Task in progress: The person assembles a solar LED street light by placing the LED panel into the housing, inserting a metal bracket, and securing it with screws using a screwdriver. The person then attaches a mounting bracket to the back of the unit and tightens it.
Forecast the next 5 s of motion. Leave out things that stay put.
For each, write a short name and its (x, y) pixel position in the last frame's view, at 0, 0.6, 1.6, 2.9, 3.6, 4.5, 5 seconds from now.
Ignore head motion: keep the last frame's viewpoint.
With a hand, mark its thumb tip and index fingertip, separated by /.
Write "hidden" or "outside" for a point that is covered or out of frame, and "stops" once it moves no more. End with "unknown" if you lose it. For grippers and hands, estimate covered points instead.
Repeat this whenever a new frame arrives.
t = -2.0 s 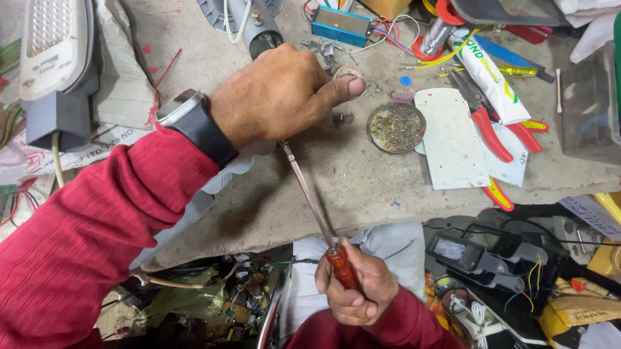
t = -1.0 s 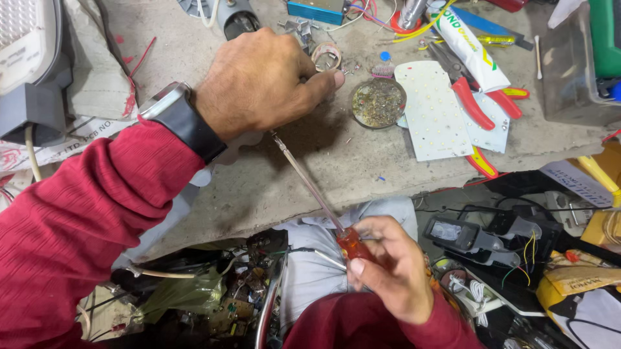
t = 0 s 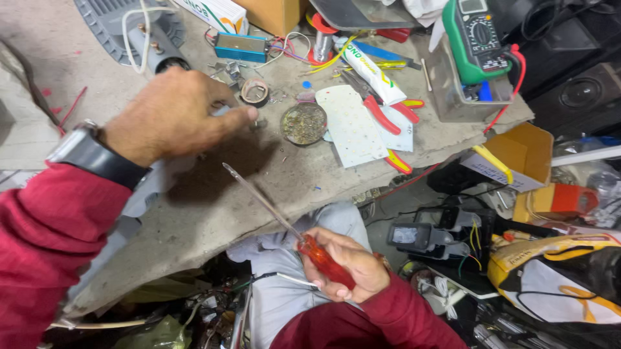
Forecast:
red-handled screwdriver: (291, 230) (406, 89) (402, 70) (281, 185) (283, 192) (288, 153) (280, 150)
grey 36W LED street light: (141, 199) (139, 200) (143, 193) (142, 183) (141, 222) (138, 229) (129, 230)
left hand: (251, 113)/(233, 104) (198, 152)/(157, 142) (225, 110)/(235, 83) (266, 91)/(244, 103) (253, 86)/(235, 92) (220, 75)/(210, 86) (210, 76)/(201, 88)
right hand: (338, 236)/(304, 238) (418, 104)/(421, 89) (412, 94)/(422, 83) (305, 215)/(307, 189) (307, 220)/(313, 198) (327, 169)/(313, 163) (320, 178)/(317, 147)

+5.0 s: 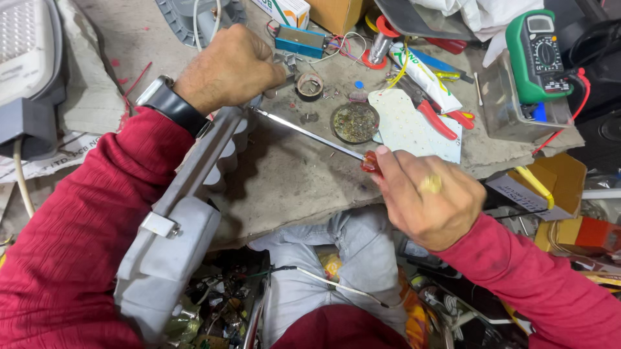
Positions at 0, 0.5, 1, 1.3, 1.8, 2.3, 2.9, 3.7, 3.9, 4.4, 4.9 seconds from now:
red-handled screwdriver: (344, 151) (345, 151) (346, 154) (341, 163) (336, 159) (336, 156) (336, 156) (338, 163) (340, 166) (341, 174) (506, 110)
grey 36W LED street light: (186, 208) (192, 205) (191, 209) (187, 213) (185, 205) (187, 204) (187, 202) (188, 209) (194, 203) (190, 212) (208, 210)
left hand: (280, 72)/(268, 83) (283, 74)/(271, 84) (283, 76)/(264, 80) (282, 73)/(262, 75) (277, 73)/(256, 79) (277, 72)/(262, 82) (278, 71)/(262, 80) (282, 74)/(258, 79) (283, 79)/(263, 81) (282, 79)/(263, 81) (278, 55)/(278, 95)
right hand: (379, 183)/(385, 152) (376, 189)/(378, 166) (372, 179)/(388, 155) (369, 186)/(363, 180) (362, 184)/(362, 178) (368, 190)/(373, 173) (364, 180)/(371, 161) (361, 178)/(368, 197) (367, 189)/(363, 187) (369, 176)/(366, 211) (501, 128)/(516, 117)

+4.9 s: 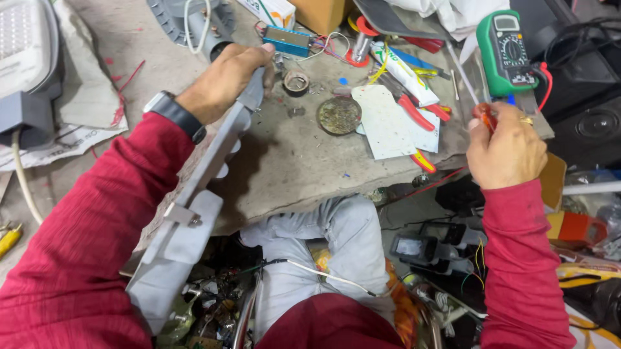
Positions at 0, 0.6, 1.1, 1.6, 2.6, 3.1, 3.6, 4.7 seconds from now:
red-handled screwdriver: (476, 103) (440, 108) stops
grey 36W LED street light: (199, 192) (244, 192) (244, 188) (111, 106) (185, 143) (183, 119) (26, 186) (128, 118)
small metal clip bracket: hidden hidden hidden hidden hidden (323, 35) hidden (221, 232)
left hand: (267, 48)/(267, 86) (324, 78)/(305, 93) (235, 134)/(198, 108) (142, 110)/(136, 76) (135, 170)/(111, 118) (99, 117)/(90, 104) unknown
right hand: (472, 119)/(485, 110) (284, 176)/(282, 158) (277, 192)/(277, 157) (293, 150)/(289, 138) (316, 34)/(319, 33) (337, 32)/(316, 34) (168, 162)/(174, 122) (215, 256)/(203, 210)

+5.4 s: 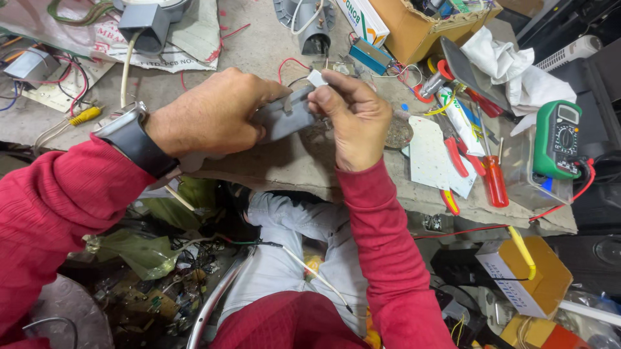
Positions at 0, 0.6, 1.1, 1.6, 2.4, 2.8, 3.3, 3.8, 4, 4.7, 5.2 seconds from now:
red-handled screwdriver: (490, 158) (490, 158) (490, 158) (490, 158) (498, 155) (461, 198) (336, 161) (333, 158) (349, 151) (362, 142) (368, 141)
grey 36W LED street light: (272, 123) (258, 119) (241, 143) (234, 142) (240, 135) (234, 138) (230, 138) (227, 138) (224, 141) (229, 145) (229, 148)
small metal clip bracket: (316, 80) (287, 93) (284, 89) (292, 95) (276, 77) (283, 82) (279, 84) (277, 85) (274, 84) hidden hidden
left hand: (251, 128)/(286, 104) (260, 119)/(284, 76) (265, 112)/(288, 70) (263, 118)/(284, 72) (252, 94)/(265, 70) (262, 91)/(281, 67) (259, 97)/(278, 69) (252, 93)/(274, 67) (253, 95)/(273, 69) (258, 94)/(266, 78) (257, 96)/(269, 78)
right hand: (322, 93)/(326, 78) (288, 108)/(299, 94) (287, 98)/(291, 84) (293, 106)/(298, 89) (505, 183)/(514, 164) (449, 212)/(470, 195) (345, 199)/(359, 177) (346, 195)/(358, 175) (379, 185)/(382, 171) (390, 174)/(400, 158) (404, 166)/(396, 167)

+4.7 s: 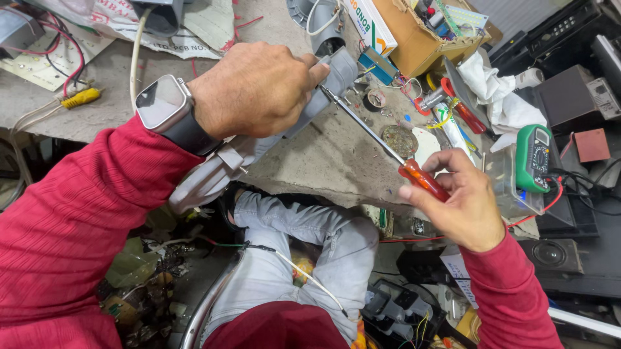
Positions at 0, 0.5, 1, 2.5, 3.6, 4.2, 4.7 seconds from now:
red-handled screwdriver: (388, 149) (390, 149) (387, 151) (386, 153) (381, 162) (391, 155) (389, 149)
left hand: (302, 92)/(309, 77) (299, 93)/(310, 76) (299, 93)/(314, 78) (301, 92)/(314, 79) (293, 92)/(314, 73) (371, 59)/(341, 65) (370, 53)/(345, 65)
right hand: (415, 182)/(421, 167) (426, 176)/(414, 176) (412, 185)/(413, 171) (414, 184)/(405, 179) (405, 172)/(388, 186) (404, 195)/(414, 168) (414, 172)/(399, 174)

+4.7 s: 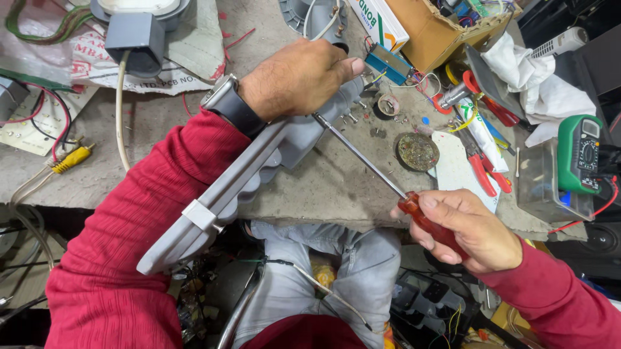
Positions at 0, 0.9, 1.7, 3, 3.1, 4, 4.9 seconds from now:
red-handled screwdriver: (389, 182) (385, 189) (393, 188) (389, 185) (401, 178) (396, 188) (510, 212)
grey 36W LED street light: (254, 167) (249, 170) (257, 166) (262, 164) (264, 166) (259, 180) (262, 169)
left hand: (361, 65)/(334, 77) (365, 71)/(337, 74) (363, 79)/(352, 56) (366, 69)/(351, 58) (363, 70)/(343, 68) (363, 81)/(345, 73) (352, 134)/(313, 108)
right hand: (421, 204)/(405, 200) (411, 206)/(409, 200) (417, 225)/(428, 211) (411, 215)/(414, 218) (414, 209)/(429, 196) (397, 208)/(423, 210) (512, 223)/(512, 213)

